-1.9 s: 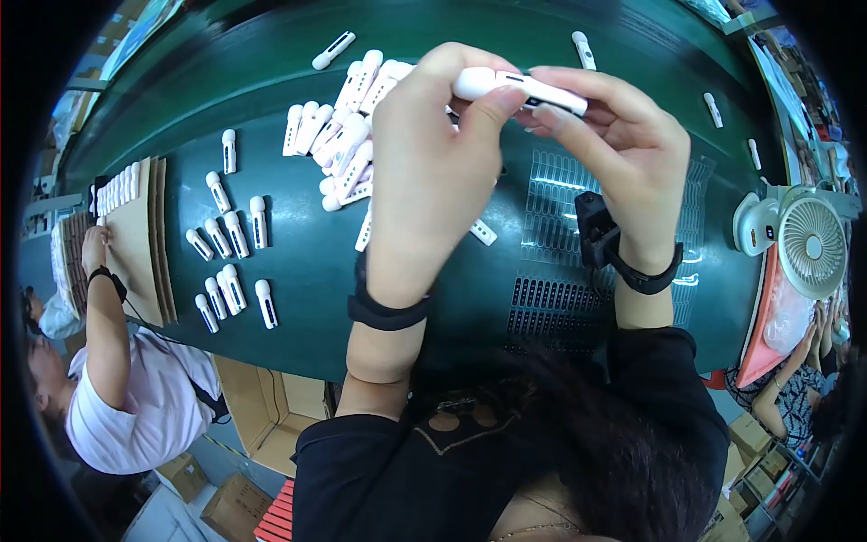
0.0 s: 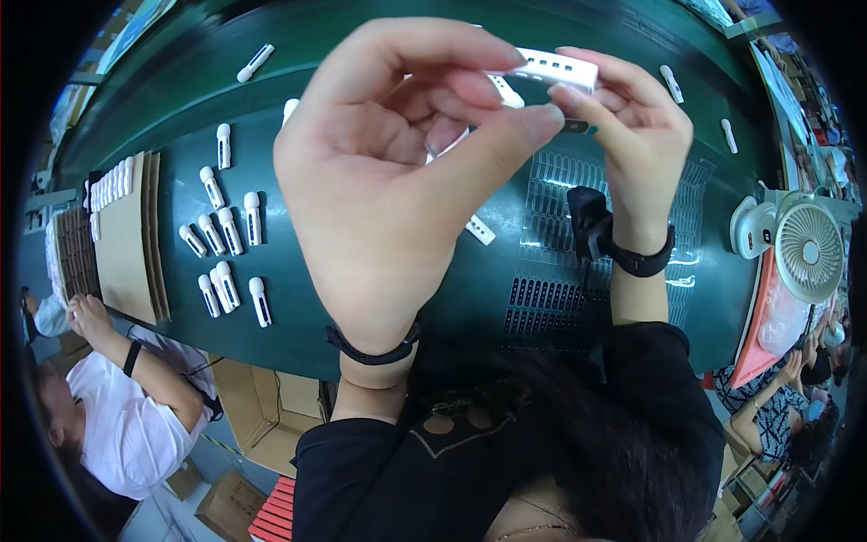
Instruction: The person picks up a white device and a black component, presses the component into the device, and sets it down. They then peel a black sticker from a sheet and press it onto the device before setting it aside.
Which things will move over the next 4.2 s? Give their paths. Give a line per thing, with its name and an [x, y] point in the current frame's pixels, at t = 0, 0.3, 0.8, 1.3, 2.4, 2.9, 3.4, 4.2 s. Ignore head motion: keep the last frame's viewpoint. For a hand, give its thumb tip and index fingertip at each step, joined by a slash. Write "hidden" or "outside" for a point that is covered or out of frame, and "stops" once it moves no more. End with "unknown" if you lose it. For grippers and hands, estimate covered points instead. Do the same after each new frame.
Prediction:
white wand device: [539, 66] [542, 114] [558, 122] [559, 122] [537, 122] [520, 95] [501, 77] [405, 9]
white wand device: [672, 84] [672, 84] [672, 84] [672, 84] [672, 84] [672, 84] [672, 84] [509, 16]
black panel sticker: [572, 125] [588, 150] [601, 146] [598, 143] [578, 131] [539, 106] hidden hidden
left hand: [525, 130]/[494, 49] [547, 144]/[480, 85] [562, 138]/[485, 102] [559, 132]/[492, 107] [516, 123]/[519, 93] [497, 93]/[500, 79] [487, 87]/[478, 73] [485, 90]/[471, 49]
right hand: [570, 91]/[563, 50] [588, 152]/[592, 99] [595, 170]/[603, 114] [595, 166]/[602, 109] [582, 148]/[581, 98] [560, 117]/[553, 78] [528, 80]/[522, 54] [507, 23]/[517, 8]

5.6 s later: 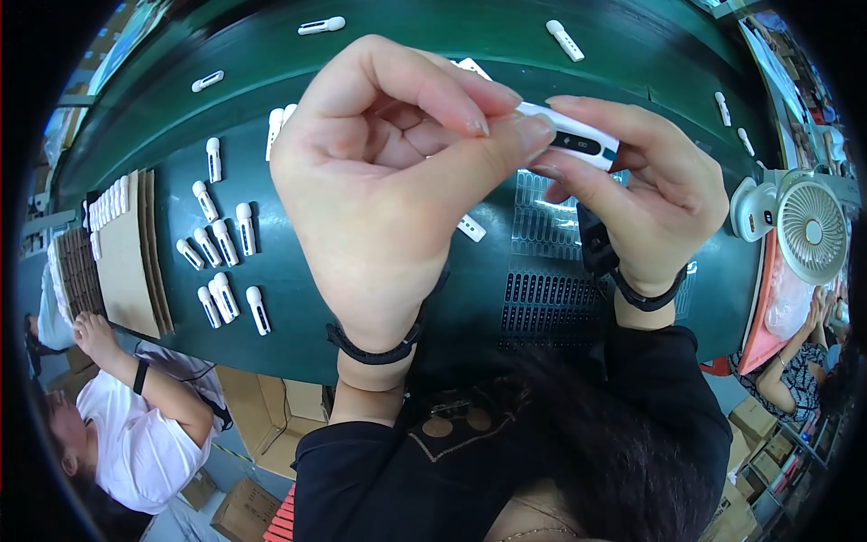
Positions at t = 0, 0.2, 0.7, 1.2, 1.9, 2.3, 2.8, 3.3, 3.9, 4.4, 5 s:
white wand device: [555, 130] [559, 132] [561, 125] [552, 126] [558, 133] [544, 129] [583, 128] [508, 91] [452, 18] [451, 31] [451, 54]
white wand device: [565, 39] [565, 39] [565, 39] [565, 39] [565, 39] [565, 39] [565, 39] [565, 39] [377, 26] [339, 32] [594, 95]
black panel sticker: [574, 142] [578, 143] [574, 143] [571, 142] [581, 147] [574, 151] [622, 140] [530, 100] [464, 22] hidden hidden
left hand: [510, 142]/[457, 117] [524, 142]/[471, 120] [453, 92]/[442, 50] [511, 148]/[473, 90] [521, 143]/[484, 106] [514, 113]/[487, 89] [569, 138]/[573, 116] [501, 86]/[500, 78] [387, 51]/[342, 15] [274, 84]/[213, 49] [586, 169]/[616, 117]
right hand: [557, 155]/[567, 99] [557, 156]/[572, 100] [579, 149]/[589, 95] [569, 151]/[583, 98] [563, 162]/[581, 104] [565, 167]/[577, 114] [606, 149]/[613, 97] [548, 104]/[534, 72] [482, 16]/[470, 14] [326, 43]/[361, 29] [596, 87]/[597, 95]

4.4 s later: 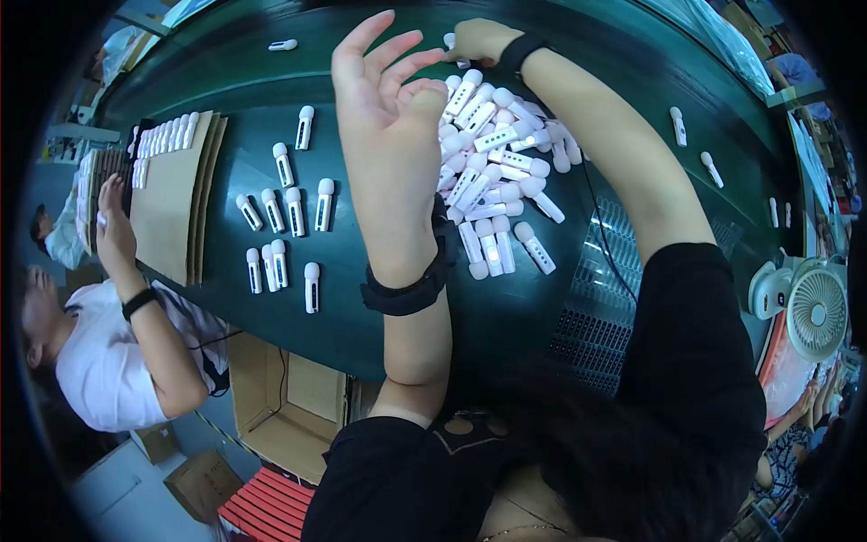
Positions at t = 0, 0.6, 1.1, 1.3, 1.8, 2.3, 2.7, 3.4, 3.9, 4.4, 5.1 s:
white wand device: [579, 90] [588, 115] stops
white wand device: [455, 49] [665, 170] [661, 222] [660, 222] [660, 223] [680, 231] [744, 320] [738, 320] [734, 315] [725, 313] [707, 296]
black panel sticker: hidden hidden hidden hidden hidden hidden [783, 408] [759, 360] [761, 363] [749, 371] [731, 368]
black panel sticker: hidden hidden hidden hidden hidden hidden [697, 130] hidden hidden hidden [658, 101]
left hand: [447, 80]/[389, 19] [654, 231]/[686, 196] [638, 285]/[645, 273] [639, 282]/[644, 270] [645, 274]/[644, 269] [693, 326]/[714, 311] [690, 278]/[666, 137] [673, 271]/[663, 160] [677, 254]/[658, 140] [666, 247]/[664, 147] [642, 203]/[642, 117]
right hand: [437, 55]/[469, 52] [666, 164]/[664, 170] [654, 213]/[643, 215] [650, 212]/[639, 212] [645, 210]/[636, 210] [659, 221]/[656, 213] [683, 268]/[703, 235] [681, 272]/[702, 243] [672, 268]/[689, 236] [675, 251]/[685, 221] [670, 225]/[700, 200]

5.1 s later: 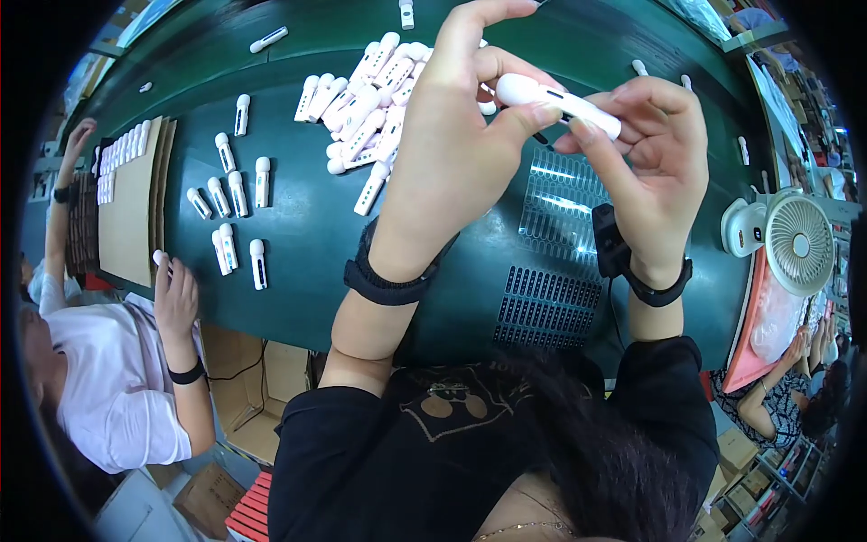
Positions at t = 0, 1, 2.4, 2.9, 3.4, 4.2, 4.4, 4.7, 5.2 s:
white wand device: [558, 104] [619, 5] [517, 30] [384, 12] stops
white wand device: [406, 12] [354, 20] hidden hidden hidden hidden hidden hidden hidden
white wand device: [569, 58] [569, 58] [337, 46] hidden hidden hidden hidden hidden hidden
white wand device: [639, 68] hidden hidden [534, 26] [590, 61] [600, 74] [600, 75] [589, 74] [495, 11]
black panel sticker: [568, 118] hidden [494, 40] [481, 35] stops
black panel sticker: [539, 3] hidden hidden [438, 20] [625, 92] [617, 94] [617, 97] [610, 90] [500, 15]
left hand: [549, 109]/[526, 22] outside [350, 19]/outside [434, 96]/[430, 38] [581, 81]/[570, 87] [573, 73]/[563, 83] [574, 74]/[563, 82] [565, 71]/[560, 66] [474, 43]/[445, 13]
right hand: [585, 126]/[614, 92] [610, 43]/[602, 4] [498, 42]/[511, 26] [531, 43]/[545, 34] [608, 92]/[618, 53] [610, 113]/[626, 73] [609, 112]/[625, 72] [603, 105]/[618, 66] [520, 14]/[508, 8]

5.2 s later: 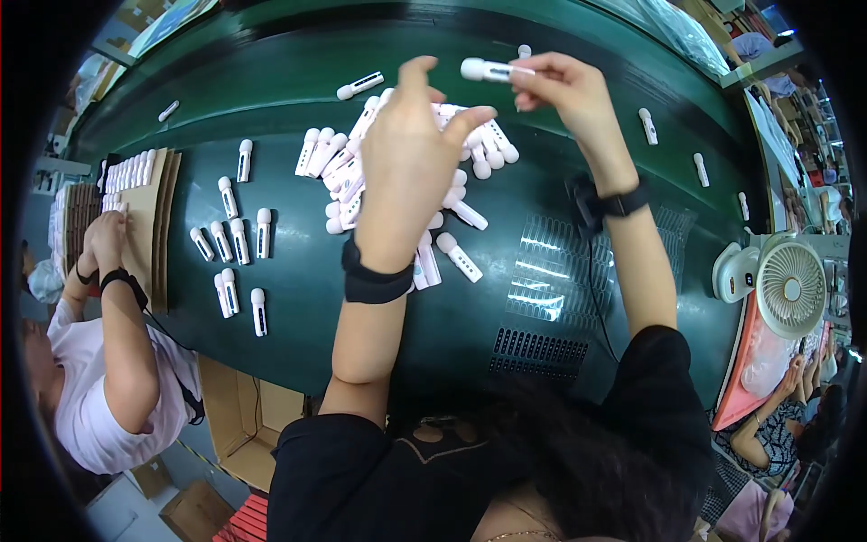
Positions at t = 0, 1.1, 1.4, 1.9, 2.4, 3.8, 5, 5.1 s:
white wand device: [497, 70] hidden hidden hidden hidden [219, 233] stops
white wand device: [524, 53] [537, 137] [554, 153] [555, 155] [557, 154] [478, 66] hidden hidden
white wand device: [648, 126] [648, 126] [648, 126] [648, 126] [648, 126] [648, 126] [501, 151] [498, 166]
black panel sticker: hidden [554, 159] [571, 174] [574, 173] [578, 175] hidden hidden hidden
left hand: [474, 110]/[446, 76] [510, 152]/[480, 70] [522, 166]/[487, 85] [514, 162]/[464, 80] [543, 167]/[495, 92] [469, 96]/[425, 53] [480, 311]/[472, 291] [492, 324]/[481, 297]
right hand: [521, 73]/[510, 65] [541, 161]/[535, 111] [558, 177]/[556, 127] [554, 179]/[556, 130] [553, 180]/[557, 129] [484, 68]/[504, 49] [481, 162]/[505, 117] [478, 173]/[497, 129]

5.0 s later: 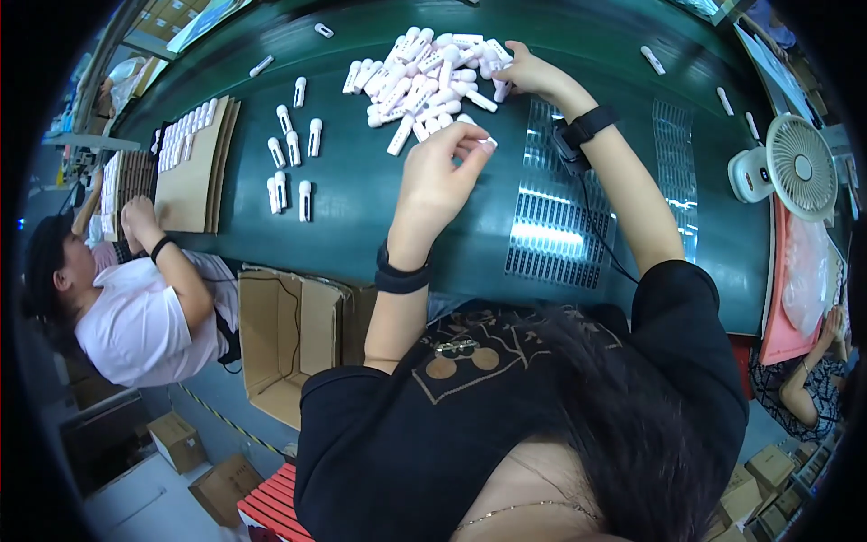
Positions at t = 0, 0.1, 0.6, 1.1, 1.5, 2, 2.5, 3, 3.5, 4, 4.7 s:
clear sheet of black stickers: [561, 201] [561, 201] [561, 201] [561, 192] [564, 190] [617, 98] [586, 134] [585, 118] [590, 114] [585, 120] [578, 135]
left hand: [490, 148]/[484, 139] [506, 172]/[496, 155] [499, 192]/[478, 162] [549, 198]/[535, 153] [541, 240]/[549, 178] [555, 146]/[562, 140] [552, 157]/[549, 160] [554, 137]/[543, 126] [576, 214]/[577, 152] [542, 192]/[534, 139] [551, 148]/[563, 107]
right hand: [491, 76]/[508, 47] [489, 83]/[503, 55] [583, 170]/[595, 115] [601, 251]/[618, 204] [615, 201]/[600, 186] [654, 171]/[644, 159] [609, 170]/[608, 167] [589, 161]/[613, 161] [593, 163]/[620, 145] [608, 174]/[616, 159] [630, 128]/[633, 138]

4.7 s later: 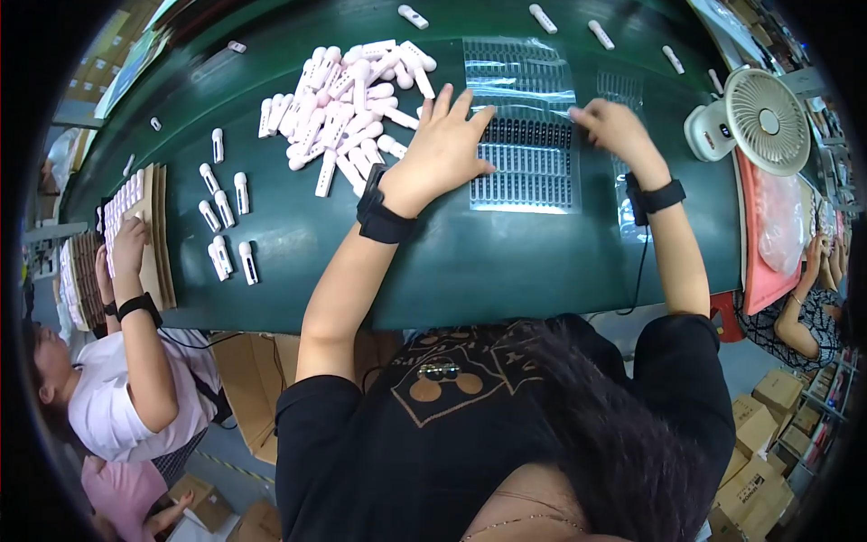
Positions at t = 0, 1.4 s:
white wand device: [413, 16] [362, 32]
left hand: [487, 151]/[493, 104] [362, 58]/outside
right hand: [571, 108]/[576, 118] [348, 36]/[367, 31]

